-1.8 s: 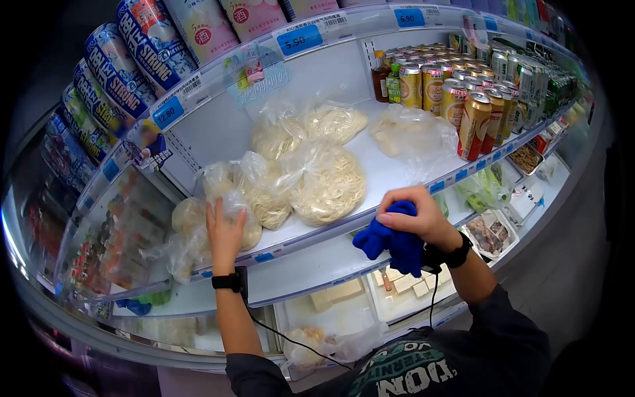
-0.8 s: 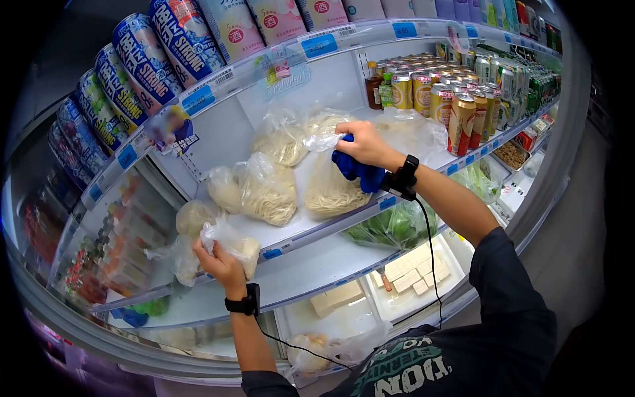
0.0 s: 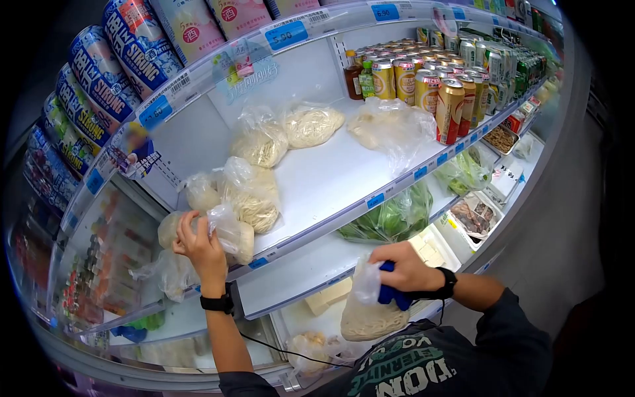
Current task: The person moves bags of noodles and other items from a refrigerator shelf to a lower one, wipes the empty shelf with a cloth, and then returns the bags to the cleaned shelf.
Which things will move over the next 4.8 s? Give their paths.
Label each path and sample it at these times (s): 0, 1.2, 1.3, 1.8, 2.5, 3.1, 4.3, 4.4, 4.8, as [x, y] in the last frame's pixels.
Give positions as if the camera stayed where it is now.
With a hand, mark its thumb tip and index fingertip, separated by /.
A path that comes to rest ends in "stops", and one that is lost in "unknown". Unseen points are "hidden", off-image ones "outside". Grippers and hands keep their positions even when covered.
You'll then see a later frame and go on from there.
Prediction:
blue cloth: [393, 290] [357, 296] [360, 297] [371, 298] [384, 303] [376, 308] [389, 306] [393, 306] [401, 310]
clear bag of noodles: [371, 310] [309, 265] stops
small bag of dough wrappers: [232, 236] [240, 233] [261, 233] [320, 317] [285, 292] [267, 277] stops
small knotted bag of dough wrappers: hidden [203, 259] [203, 259] [203, 259] [203, 259] [212, 258] [255, 319] [249, 310] [249, 295]
left hand: [212, 223]/[207, 215] [225, 218]/[217, 209] [245, 223]/[242, 211] [299, 296]/[299, 288] [274, 273]/[265, 266] [198, 245]/[190, 240] [238, 310]/[242, 311] [234, 301]/[238, 303] [248, 292]/[240, 289]
right hand: [372, 270]/[372, 262] [341, 283]/[336, 271] [347, 285]/[342, 274] [360, 286]/[359, 283] [382, 287]/[383, 280] [372, 292]/[372, 286] [385, 288]/[386, 285] [389, 289]/[391, 286] [399, 294]/[401, 291]

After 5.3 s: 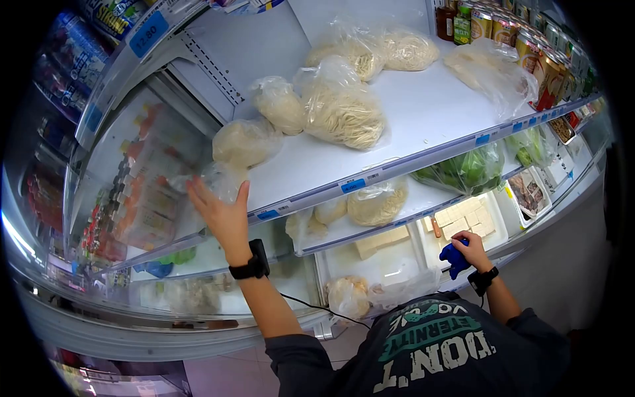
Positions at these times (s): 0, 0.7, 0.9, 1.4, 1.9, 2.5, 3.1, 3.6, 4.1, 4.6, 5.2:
blue cloth: [455, 258] [455, 261] [455, 263] [455, 263] [454, 269] [454, 264] [466, 265] [460, 262] [458, 262] [453, 259] [451, 261]
bag of square dough sheets: [220, 185] [229, 205] [273, 245] [313, 238] [304, 227] stops
bag of round dough wrappers: [245, 144] [245, 144] [245, 144] [245, 144] [245, 144] [245, 144] [255, 140] [262, 152] [285, 180] [280, 179] [259, 169]
left hand: [231, 182]/[204, 177] [176, 208]/[187, 198] [229, 251]/[234, 230] [307, 240]/[307, 237] [316, 217]/[308, 208] [238, 152]/[204, 118] [250, 163]/[234, 127] [266, 176]/[241, 151] [293, 213]/[260, 171] [285, 211]/[254, 175] [254, 186]/[231, 161]
right hand: [455, 239]/[455, 237] [455, 243]/[456, 241] [455, 245]/[455, 243] [455, 246]/[456, 244] [454, 252]/[454, 250] [454, 246]/[454, 244] [468, 246]/[469, 245] [460, 243]/[460, 241] [455, 245]/[455, 243] [451, 240]/[451, 239] [449, 242]/[449, 240]

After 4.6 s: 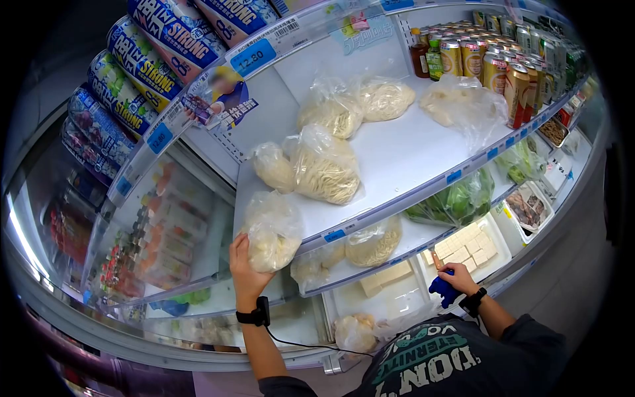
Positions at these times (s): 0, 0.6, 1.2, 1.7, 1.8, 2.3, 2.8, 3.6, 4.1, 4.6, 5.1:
blue cloth: [444, 289] [442, 291] [394, 294] [310, 240] [307, 241] [268, 220] [389, 286] [411, 237] [464, 245] [490, 142] [463, 117]
bag of round dough wrappers: [271, 234] [257, 225] [271, 237] [267, 237] [266, 238] [259, 231] [354, 276] [394, 235] [411, 231] stops
large loose bag of pale dough: [461, 105] [461, 105] [461, 105] [461, 105] [461, 105] [461, 105] [461, 105] [461, 105] [461, 105] [461, 105] [446, 121]
left hand: [278, 258]/[251, 232] [253, 239]/[234, 218] [287, 258]/[251, 246] [289, 257]/[257, 254] [287, 256]/[254, 253] [288, 239]/[244, 242] [371, 295]/[325, 273] [409, 248]/[393, 229] [418, 266]/[414, 244] [419, 271]/[414, 255] [367, 293]/[369, 287]
right hand: [441, 272]/[442, 271] [439, 274]/[440, 272] [386, 274]/[373, 267] [277, 222]/[284, 210] [277, 230]/[284, 222] [235, 203]/[239, 196] [371, 264]/[371, 251] [403, 217]/[410, 217] [460, 216]/[454, 192] [473, 112]/[478, 72] [442, 73]/[446, 77]

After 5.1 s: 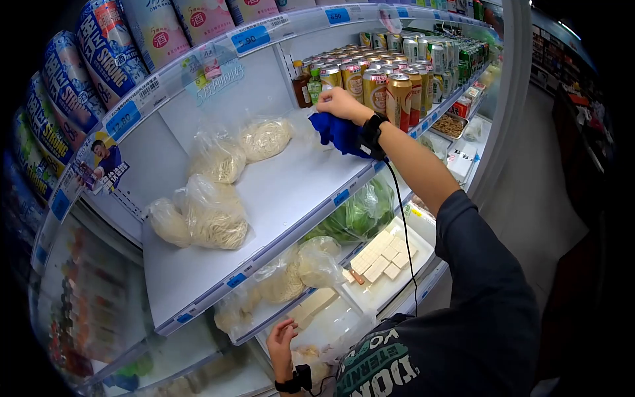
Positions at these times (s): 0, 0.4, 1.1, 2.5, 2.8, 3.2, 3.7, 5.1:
blue cloth: [339, 134] [322, 123] [368, 195] [376, 309] [378, 314] [377, 302] [384, 287] [328, 340]
large loose bag of pale dough: [322, 142] [312, 152] [297, 245] [335, 329] [326, 345] hidden hidden [303, 363]
left hand: [288, 324]/[289, 318] [292, 306]/[296, 294] [288, 304]/[303, 257] [332, 322]/[330, 317] [329, 325]/[325, 321] [328, 321]/[322, 317] [332, 317]/[325, 314] [303, 352]/[291, 346]
right hand: [313, 96]/[318, 100] [301, 87]/[300, 94] [364, 133]/[357, 129] [358, 300]/[358, 295] [359, 310]/[358, 306] [343, 315]/[342, 309] [350, 301]/[349, 299] [308, 331]/[307, 326]

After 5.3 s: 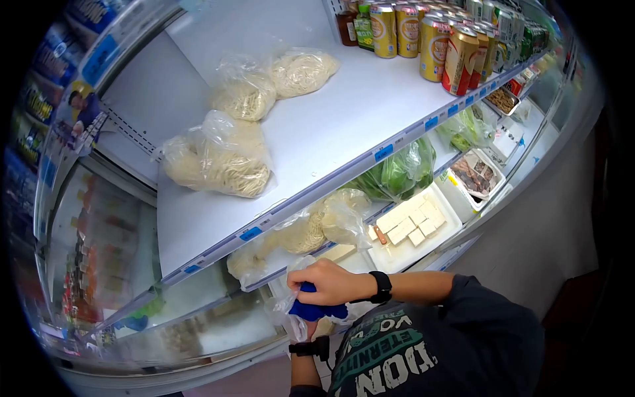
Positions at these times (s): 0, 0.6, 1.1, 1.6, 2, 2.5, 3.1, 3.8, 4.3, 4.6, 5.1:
blue cloth: [317, 308] [326, 240] [320, 253] [337, 186] [352, 103] stops
large loose bag of pale dough: [303, 313] [296, 235] [291, 238] hidden hidden hidden hidden hidden hidden hidden hidden
large clear bag of noodles: [235, 158] [235, 158] [235, 158] [235, 158] [235, 158] [229, 160] [214, 170] [330, 254] [338, 285] [326, 273] [327, 218]
left hand: [313, 304]/[306, 293] [289, 218]/[285, 211] [288, 242]/[278, 225] [188, 227]/[188, 211] [213, 216]/[205, 204] [235, 273]/[240, 266] [246, 262]/[262, 249] [262, 255]/[303, 224] [298, 278]/[327, 264] [297, 275]/[317, 265] [284, 214]/[290, 210]
right hand: [301, 294]/[301, 286] [310, 228]/[308, 219] [303, 241]/[293, 223] [303, 159]/[294, 153] [225, 143]/[237, 109] [219, 118]/[220, 114] [183, 110]/[186, 110] [356, 204]/[345, 195] [352, 277]/[339, 277] [325, 249]/[317, 247] [325, 179]/[325, 166]

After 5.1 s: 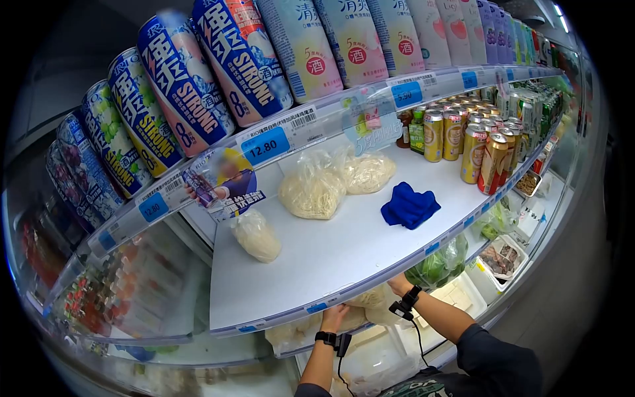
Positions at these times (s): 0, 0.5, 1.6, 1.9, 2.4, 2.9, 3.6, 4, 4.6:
knotted bag of pale dough stacks: [256, 235] [256, 235] [265, 240] [277, 252] [303, 260] [302, 259] [318, 365] [335, 367] [351, 360]
left hand: [335, 294]/[339, 290] [320, 356]/[329, 346] outside/[302, 391] [298, 396]/[312, 383] [314, 375]/[330, 363] [310, 381]/[325, 369] [293, 356]/[332, 338] [316, 373]/[308, 352] [340, 359]/[334, 349]
right hand: [377, 267]/[377, 256] [371, 358]/[345, 352] [259, 211]/[259, 208] [272, 216]/[266, 209] [296, 221]/[292, 216] [299, 230]/[296, 226] [314, 339]/[300, 338] [350, 357]/[344, 352] [354, 342]/[347, 339]

